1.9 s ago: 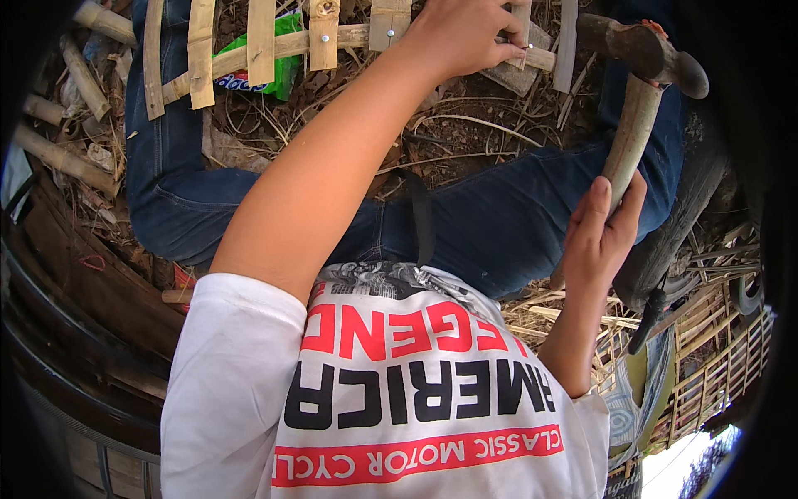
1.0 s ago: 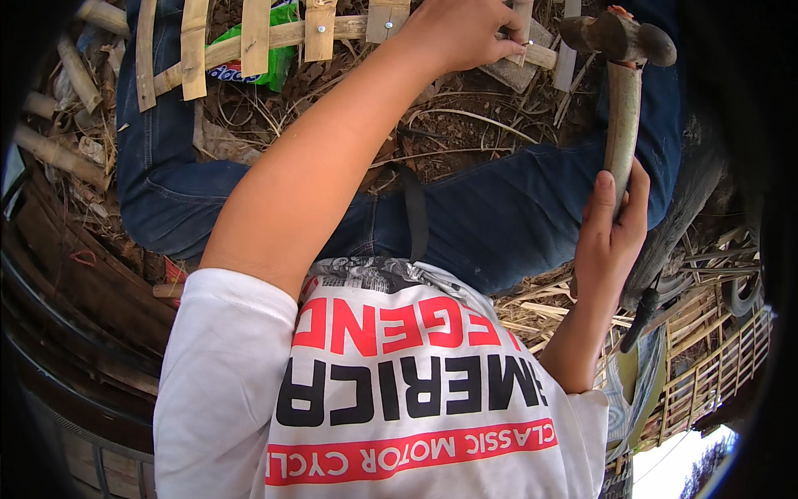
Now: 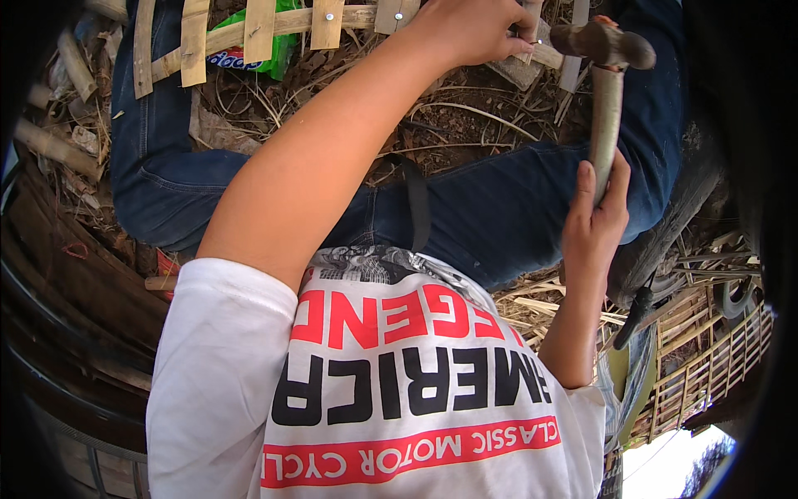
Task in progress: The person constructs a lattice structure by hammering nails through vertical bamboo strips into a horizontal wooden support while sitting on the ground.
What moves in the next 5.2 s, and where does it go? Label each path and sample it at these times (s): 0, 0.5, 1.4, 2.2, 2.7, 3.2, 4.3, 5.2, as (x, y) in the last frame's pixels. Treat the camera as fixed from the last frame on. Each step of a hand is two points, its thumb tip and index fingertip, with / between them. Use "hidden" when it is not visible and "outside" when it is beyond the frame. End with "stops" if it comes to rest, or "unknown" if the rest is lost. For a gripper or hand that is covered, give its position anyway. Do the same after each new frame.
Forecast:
ball-peen hammer with wooden handle: (606, 112) (610, 111) (595, 113) (582, 109) (584, 111) (587, 112) (596, 142) (581, 108)
bamboo slat lattice panel: (342, 7) (338, 12) outside (339, 6) (338, 12) (334, 16) outside outside
left hand: (522, 47)/(518, 40) (517, 47)/(512, 39) (525, 48)/(517, 35) (518, 50)/(513, 40) (520, 46)/(512, 40) (518, 40)/(512, 35) (507, 64)/(539, 33) (502, 61)/(516, 38)
right hand: (582, 164)/(595, 148) (591, 160)/(606, 145) (599, 130)/(568, 148) (590, 128)/(562, 147) (590, 132)/(560, 155) (600, 135)/(571, 161) (573, 153)/(564, 170) (566, 122)/(574, 103)

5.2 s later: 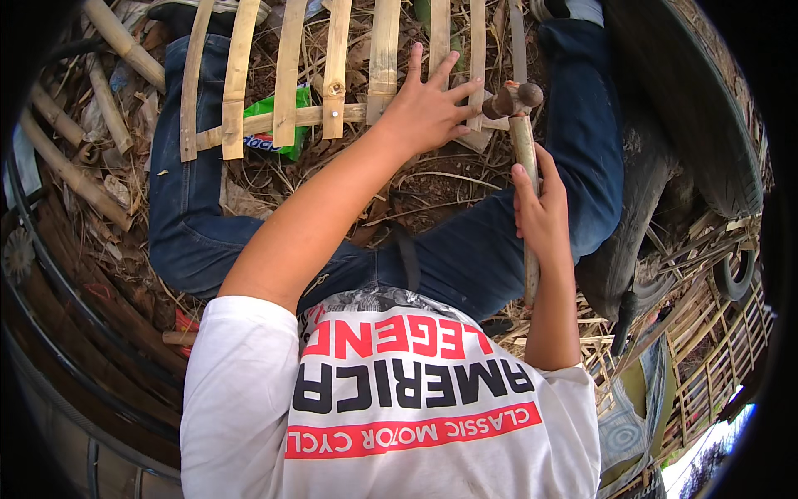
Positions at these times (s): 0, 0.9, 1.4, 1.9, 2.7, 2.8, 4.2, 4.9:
ball-peen hammer with wooden handle: (525, 152) (523, 149) (526, 151) (530, 154) (535, 153) (550, 149) (521, 152) (519, 154)
bamboo slat lattice panel: (374, 44) (370, 48) (371, 60) (372, 74) (370, 84) (372, 84) (366, 98) (368, 103)
right hand: (513, 166)/(521, 149) (525, 161)/(525, 142) (529, 166)/(527, 147) (536, 166)/(532, 146) (539, 165)/(537, 146) (545, 165)/(542, 144) (535, 165)/(537, 142) (527, 171)/(530, 146)

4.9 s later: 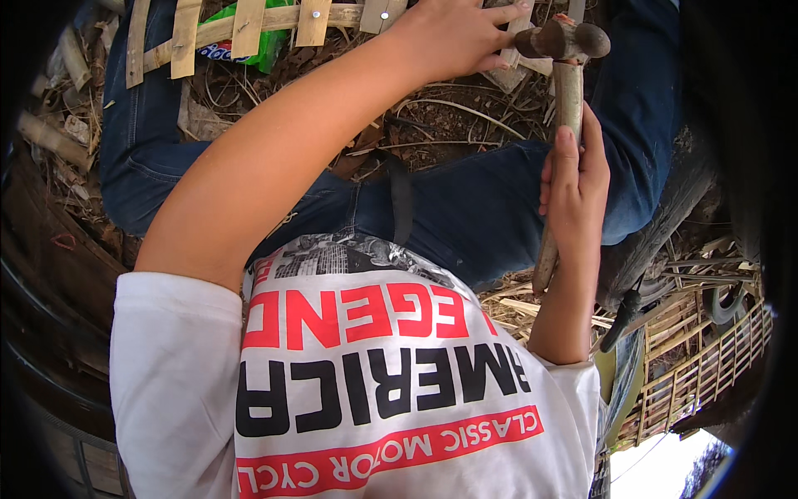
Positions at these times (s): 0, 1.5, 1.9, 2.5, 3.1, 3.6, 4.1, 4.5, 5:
ball-peen hammer with wooden handle: (569, 107) (597, 121) (582, 112) (583, 118) (584, 110) (561, 105) (617, 117) (621, 123) (590, 107)
bamboo slat lattice panel: (374, 7) outside outside outside outside outside outside outside outside
left hand: (503, 57)/(521, 29) (499, 61)/(523, 36) (487, 71)/(531, 19) (484, 73)/(535, 20) (485, 70)/(534, 18) (473, 70)/(527, 16) (476, 70)/(524, 18) (474, 74)/(530, 18) (449, 39)/(520, 21)
right hand: (578, 132)/(582, 102) (594, 140)/(592, 113) (574, 125)/(575, 103) (572, 142)/(578, 115) (578, 130)/(582, 105) (563, 128)/(566, 104) (585, 129)/(584, 99) (615, 147)/(611, 113) (587, 129)/(583, 102)

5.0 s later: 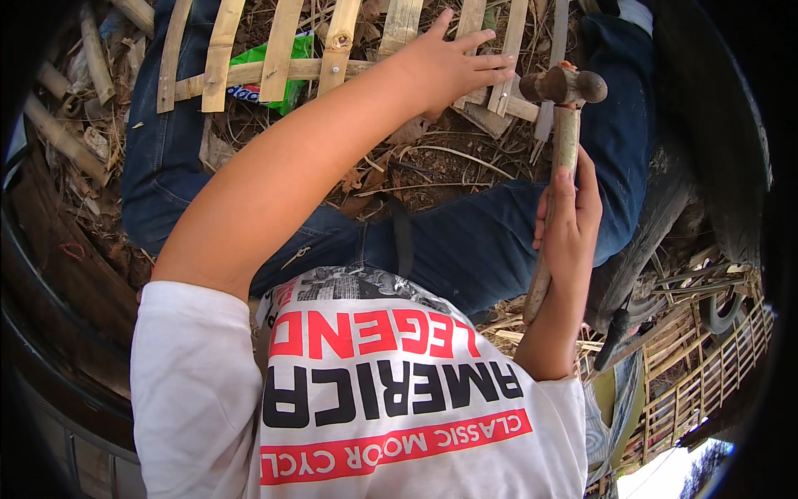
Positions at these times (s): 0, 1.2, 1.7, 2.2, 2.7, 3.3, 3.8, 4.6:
ball-peen hammer with wooden handle: (566, 147) (578, 158) (559, 152) (593, 144) (601, 145) (562, 156) (618, 169) (569, 179)
bamboo slat lattice panel: (394, 20) (399, 26) (396, 20) (400, 35) (394, 43) (389, 51) (361, 62) (380, 48)
left hand: (447, 91)/(508, 73) (433, 95)/(506, 80) (455, 96)/(518, 73) (448, 98)/(517, 66) (452, 105)/(515, 72) (456, 105)/(512, 72) (449, 95)/(512, 66) (448, 103)/(509, 67)
right hand: (563, 167)/(561, 143) (563, 175)/(563, 150) (564, 170)/(562, 148) (571, 157)/(567, 137) (576, 162)/(573, 141) (552, 173)/(549, 153) (578, 177)/(575, 154) (558, 197)/(557, 175)

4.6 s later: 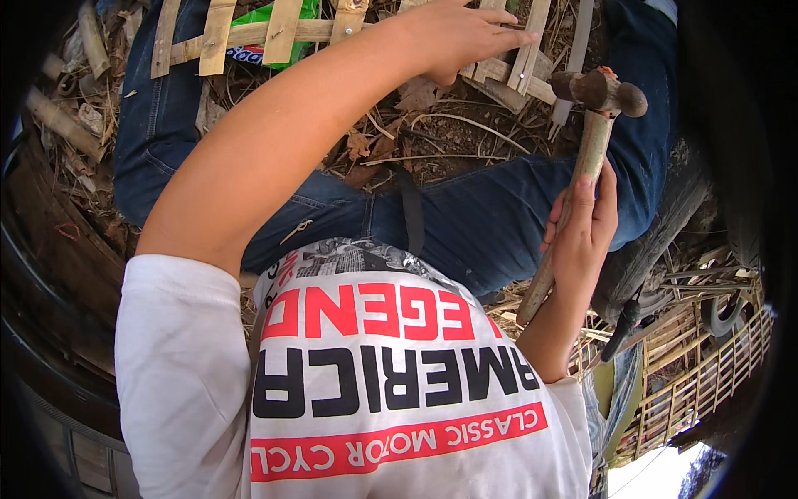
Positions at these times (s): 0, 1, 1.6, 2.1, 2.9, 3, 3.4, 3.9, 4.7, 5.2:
ball-peen hammer with wooden handle: (591, 153) (590, 236) (601, 230) (592, 221) (523, 196) (459, 203) (410, 198) stops
bamboo slat lattice panel: (387, 10) hidden outside outside outside outside outside outside outside outside
right hand: (581, 170)/(578, 148) (577, 239)/(593, 215) (587, 233)/(604, 209) (577, 225)/(591, 200) (500, 222)/(528, 174) (458, 237)/(468, 188) (408, 154)/(416, 134) (507, 42)/(519, 45) (513, 41)/(516, 35) (502, 53)/(510, 34)

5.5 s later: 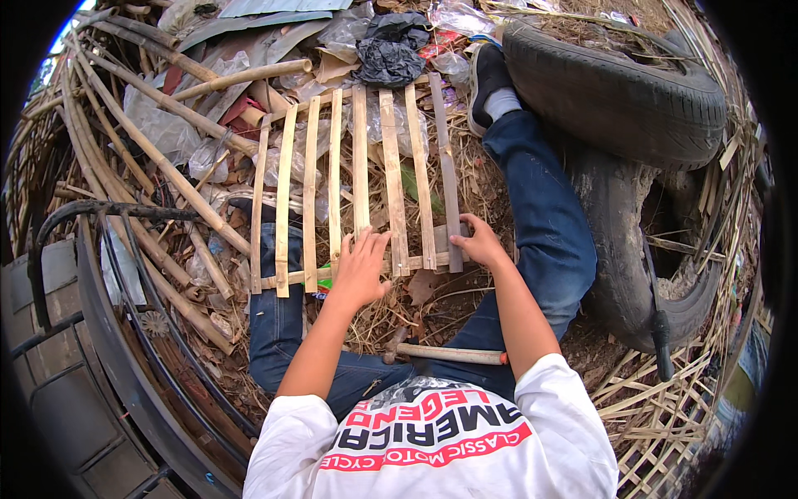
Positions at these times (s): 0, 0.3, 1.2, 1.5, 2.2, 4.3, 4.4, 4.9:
bamboo slat lattice panel: (358, 181) (355, 181) (351, 179) (352, 177) (338, 177) (348, 156) (351, 153) (354, 159)
left hand: (382, 275)/(384, 235) (374, 267)/(394, 226) (368, 260)/(389, 223) (369, 262)/(390, 223) (231, 256)/(231, 259) (196, 211)/(208, 209) (200, 204)/(213, 202) (204, 216)/(211, 214)
right hand: (451, 239)/(457, 218) (450, 235)/(457, 216) (448, 223)/(455, 212) (448, 223)/(454, 211) (454, 242)/(464, 229) (462, 239)/(462, 257) (463, 238)/(462, 258) (447, 249)/(455, 260)

